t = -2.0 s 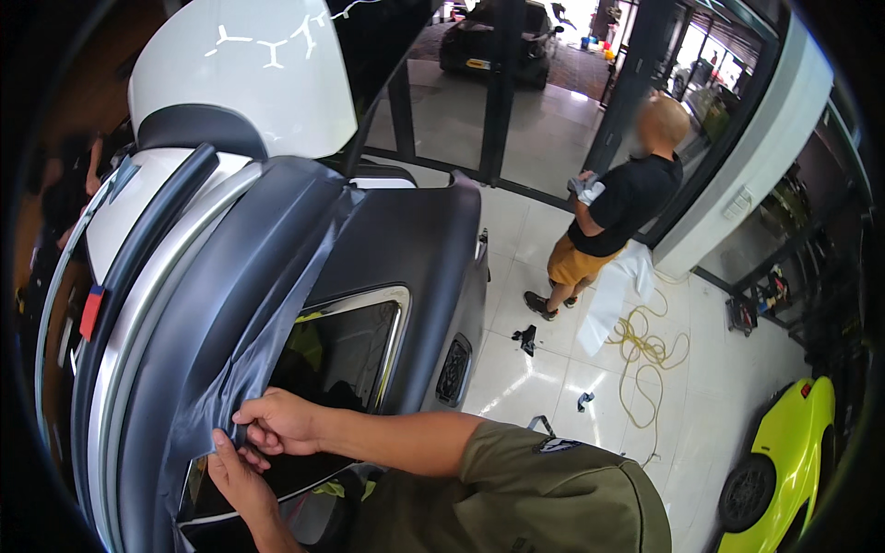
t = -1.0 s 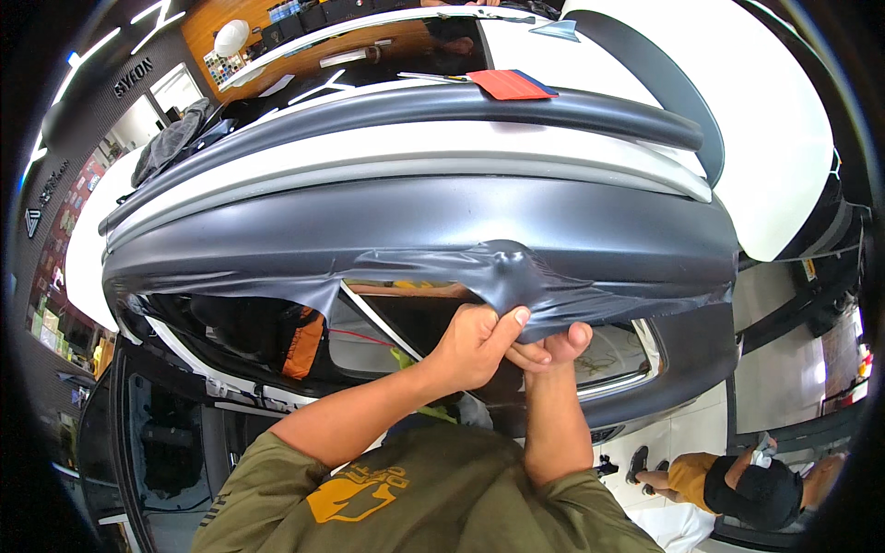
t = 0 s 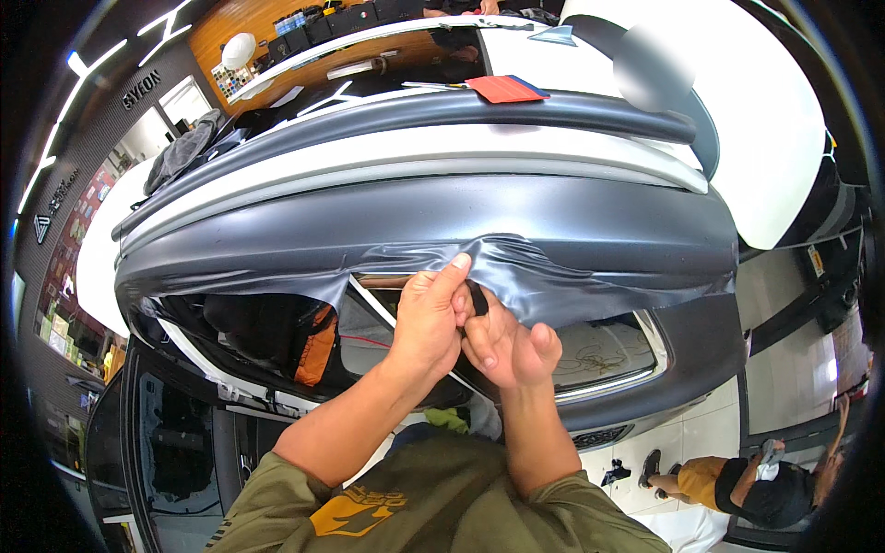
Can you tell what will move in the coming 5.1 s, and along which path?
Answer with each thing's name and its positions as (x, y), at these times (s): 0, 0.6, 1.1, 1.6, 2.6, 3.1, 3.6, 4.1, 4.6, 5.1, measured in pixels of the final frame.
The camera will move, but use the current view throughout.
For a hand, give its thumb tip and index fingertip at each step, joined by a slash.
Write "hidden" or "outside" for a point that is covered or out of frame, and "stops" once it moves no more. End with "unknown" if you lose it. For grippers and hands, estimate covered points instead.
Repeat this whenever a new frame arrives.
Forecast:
satin grey vinyl wrap film: (467, 249) (484, 251) (491, 251) (497, 248) (479, 242) (474, 229) (477, 231) (481, 240) (478, 236) (475, 251)
left hand: (461, 255)/(455, 295) (413, 248)/(431, 256) (427, 245)/(450, 250) (439, 279)/(436, 271) (428, 259)/(447, 241) (476, 286)/(492, 259) (468, 280)/(480, 268) (472, 282)/(478, 273) (476, 279)/(483, 260) (476, 287)/(499, 292)
right hand: (551, 328)/(463, 291) (453, 277)/(430, 303) (459, 267)/(456, 306) (471, 260)/(468, 287) (482, 299)/(435, 264) (529, 311)/(492, 260) (511, 291)/(504, 259) (515, 302)/(507, 275) (513, 298)/(504, 273) (511, 313)/(501, 285)

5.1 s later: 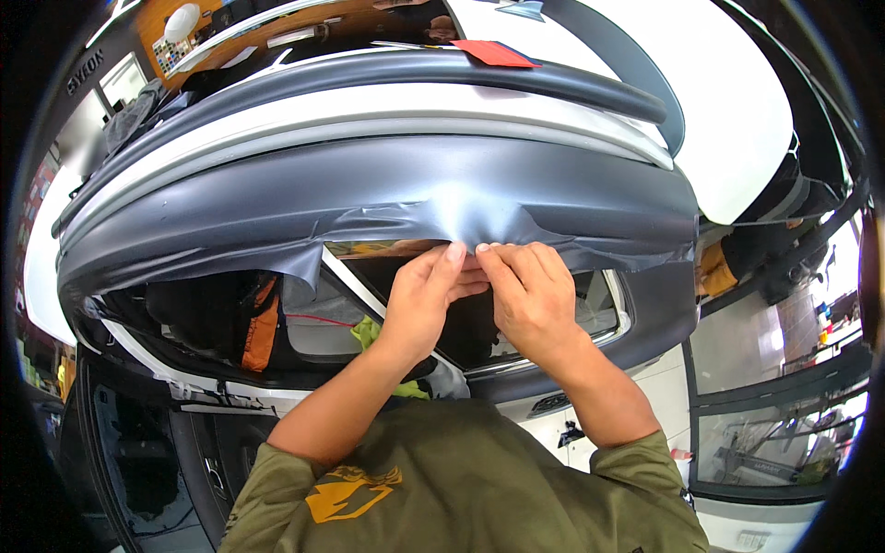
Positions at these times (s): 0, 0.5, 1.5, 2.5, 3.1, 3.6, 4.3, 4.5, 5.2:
red squeegee with blue edge: (495, 54) (495, 54) (571, 105) (534, 191) (517, 191) (485, 179) (373, 197) (342, 230) (377, 200)
satin grey vinyl wrap film: (459, 214) (460, 212) (456, 212) (457, 218) (447, 216) (377, 216) (325, 225) (317, 221) (311, 226)
left hand: (460, 251)/(480, 256) (475, 236)/(492, 263) (479, 244)/(482, 276) (479, 249)/(484, 278) (484, 263)/(495, 276) (321, 260)/(357, 248) (322, 260)/(344, 261) (312, 252)/(330, 249) (312, 254)/(309, 233)
right hand: (496, 277)/(488, 248) (507, 277)/(500, 246) (568, 107)/(569, 96) (540, 205)/(554, 195) (524, 214)/(532, 199) (489, 194)/(507, 189) (397, 211)/(408, 202) (380, 231)/(384, 220) (395, 209)/(419, 198)

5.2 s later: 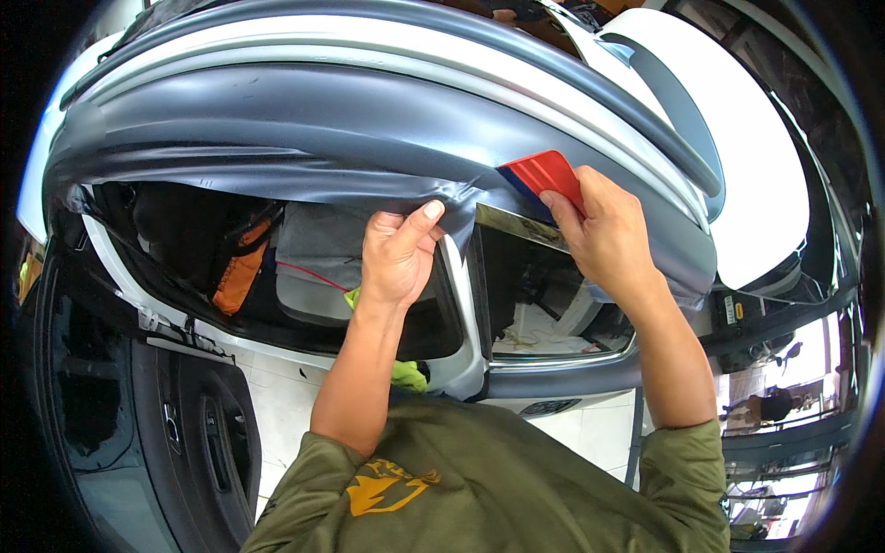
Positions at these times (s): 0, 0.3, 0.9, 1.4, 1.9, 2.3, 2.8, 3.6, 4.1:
red squeegee with blue edge: (543, 182) (549, 179) (549, 179) (491, 174) (462, 186) (501, 184) (518, 205) (500, 193) (482, 193)
satin grey vinyl wrap film: (436, 177) (443, 179) (442, 180) (438, 184) (422, 184) (454, 163) (478, 180) (433, 141) (440, 162)
left hand: (433, 206)/(437, 184) (434, 212)/(436, 186) (436, 210)/(430, 188) (451, 211)/(459, 202) (451, 210)/(458, 215) (434, 205)/(445, 211) (383, 199)/(405, 202) (376, 234)/(379, 243) (442, 188)/(433, 119)
right hand: (549, 197)/(576, 196) (554, 195)/(579, 196) (555, 190)/(582, 192) (513, 196)/(534, 191) (496, 199)/(512, 187) (529, 220)/(528, 208) (536, 229)/(542, 219) (519, 216)/(522, 205) (502, 214)/(506, 203)

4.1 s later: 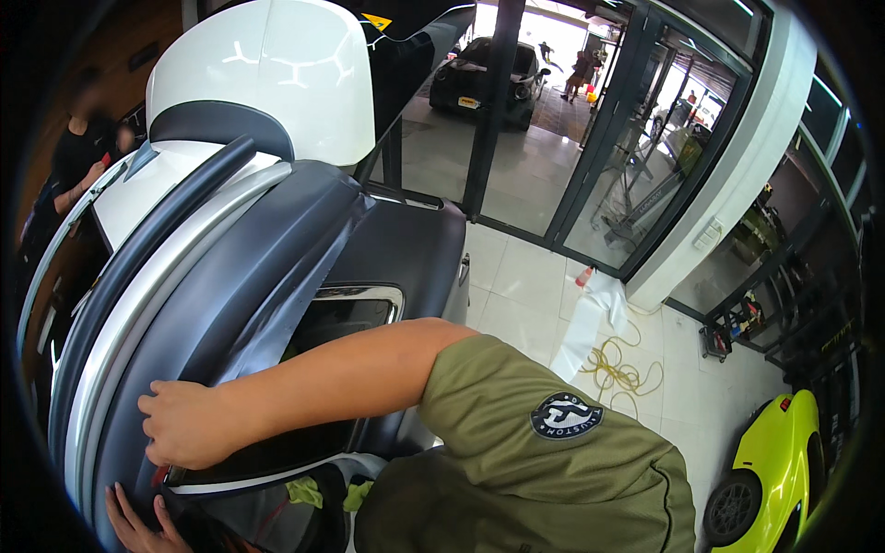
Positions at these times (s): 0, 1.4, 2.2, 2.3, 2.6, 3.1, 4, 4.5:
red squeegee with blue edge: (160, 474) (182, 431) (158, 467) (163, 474) (177, 475) (469, 387) (438, 400) (450, 398)
right hand: (177, 463)/(172, 448) (194, 414)/(190, 405) (171, 454)/(167, 449) (175, 458)/(170, 454) (184, 460)/(173, 462) (465, 393)/(477, 388) (438, 403)/(446, 399) (448, 399)/(453, 398)

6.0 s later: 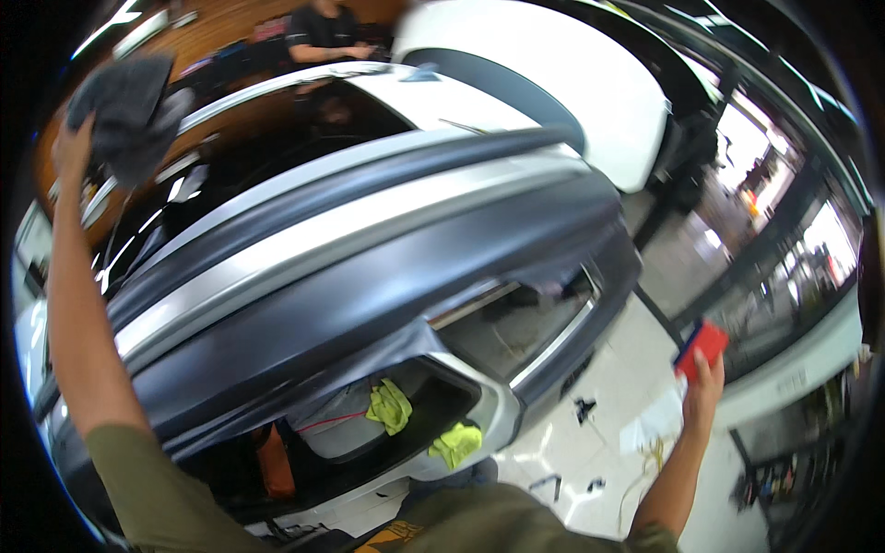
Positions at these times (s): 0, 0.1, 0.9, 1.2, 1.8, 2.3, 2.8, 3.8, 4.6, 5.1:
red squeegee with blue edge: (701, 350) (692, 327) (482, 261) (467, 292) (427, 309) (348, 321) (288, 375) (367, 135) (333, 143) (333, 143)
grey microfiber towel: (127, 118) (113, 154) (144, 207) stops
satin grey vinyl wrap film: (394, 290) (394, 290) (394, 290) (385, 328) (369, 325) (287, 374) (295, 341) (406, 286) stops
left hand: (88, 113)/(73, 114) (86, 155)/(78, 145) (421, 372)/(419, 338) (401, 373)/(382, 362) (391, 341)/(396, 338) (301, 390)/(291, 372) (306, 384)/(312, 371) (380, 467)/(371, 443) outside/(286, 545) (280, 531)/(275, 525)
right hand: (697, 348)/(701, 329) (689, 333)/(694, 310) (512, 266)/(508, 258) (499, 283)/(495, 279) (454, 302)/(453, 294) (368, 327)/(373, 312) (328, 386)/(327, 376) (379, 139)/(380, 121) (407, 105)/(413, 104) (413, 106)/(408, 104)

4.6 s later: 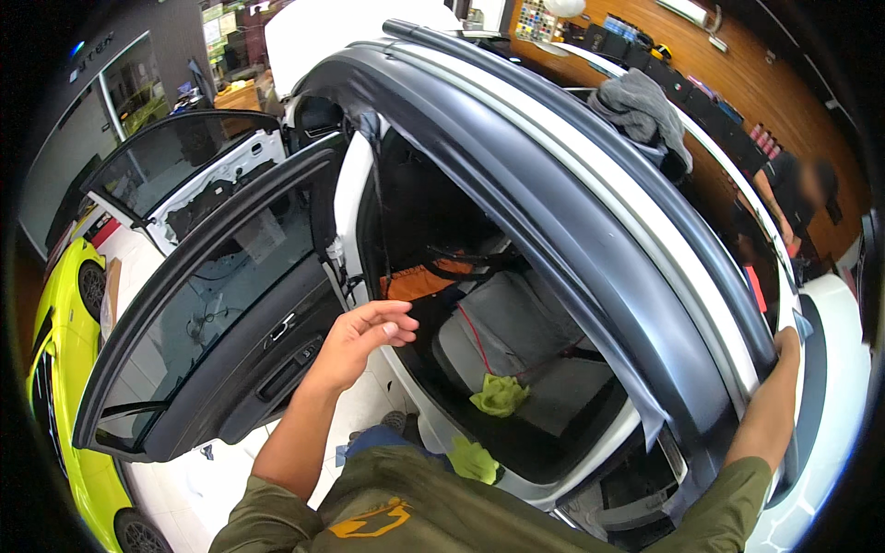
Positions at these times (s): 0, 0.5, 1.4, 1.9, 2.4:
slim utility knife: hidden hidden hidden (797, 476) (662, 530)
left hand: (394, 326)/(407, 306) (385, 293)/(389, 287) (436, 350)/(435, 345) (499, 406)/(502, 398) (478, 441)/(486, 430)
right hand: (782, 332)/(782, 337) (785, 339)/(785, 334) (806, 341)/(805, 334) (767, 500)/(793, 488) (636, 542)/(654, 537)

